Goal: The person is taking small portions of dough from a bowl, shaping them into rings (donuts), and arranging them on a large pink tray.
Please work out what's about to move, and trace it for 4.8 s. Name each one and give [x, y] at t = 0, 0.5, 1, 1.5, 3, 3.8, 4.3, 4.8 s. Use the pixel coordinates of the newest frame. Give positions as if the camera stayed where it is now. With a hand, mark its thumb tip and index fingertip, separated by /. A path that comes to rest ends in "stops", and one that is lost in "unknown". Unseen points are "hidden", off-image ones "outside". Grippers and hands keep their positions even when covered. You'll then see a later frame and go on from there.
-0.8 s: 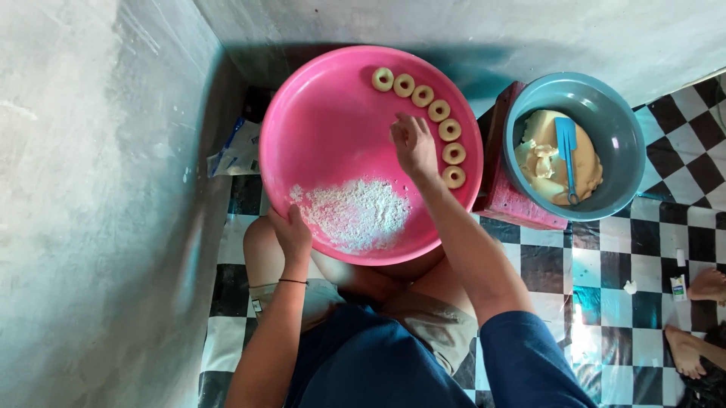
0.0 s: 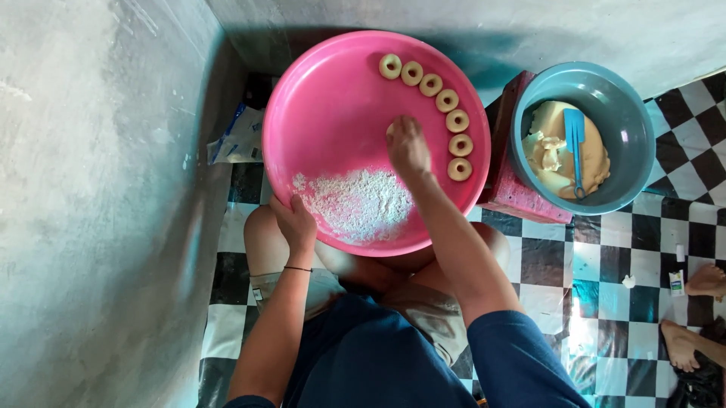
small piece of pale dough: [394, 131] hidden hidden hidden [402, 149] [389, 148] [413, 186] [403, 213]
left hand: [296, 193]/[283, 190] [296, 193]/[285, 190] [294, 193]/[283, 193] [294, 192]/[284, 192] [295, 192]/[283, 191] [294, 189]/[283, 189] [330, 188]/[321, 171] [411, 223]/[406, 203]
right hand: [385, 139]/[388, 123] [384, 144]/[375, 126] [384, 146]/[371, 124] [394, 141]/[391, 118] [397, 150]/[392, 141] [385, 151]/[384, 135] [415, 202]/[423, 159] [410, 239]/[420, 202]

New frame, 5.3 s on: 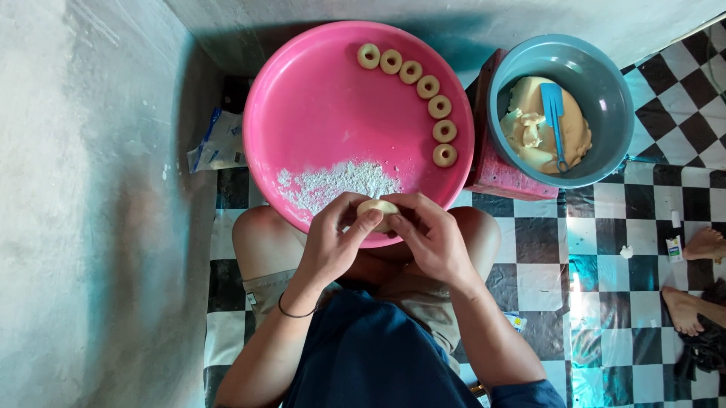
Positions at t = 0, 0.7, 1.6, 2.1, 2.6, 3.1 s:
small piece of pale dough: [378, 212] [364, 207] [384, 215] [377, 220] [371, 224] [359, 210]
left hand: [382, 216]/[376, 212] [343, 180]/[366, 163] [382, 225]/[382, 209] [382, 229]/[373, 210] [356, 218]/[354, 205] [361, 214]/[364, 208]
right hand: [389, 221]/[384, 201] [371, 223]/[376, 190] [385, 224]/[385, 201] [383, 233]/[380, 205] [401, 229]/[398, 214] [365, 235]/[365, 217]

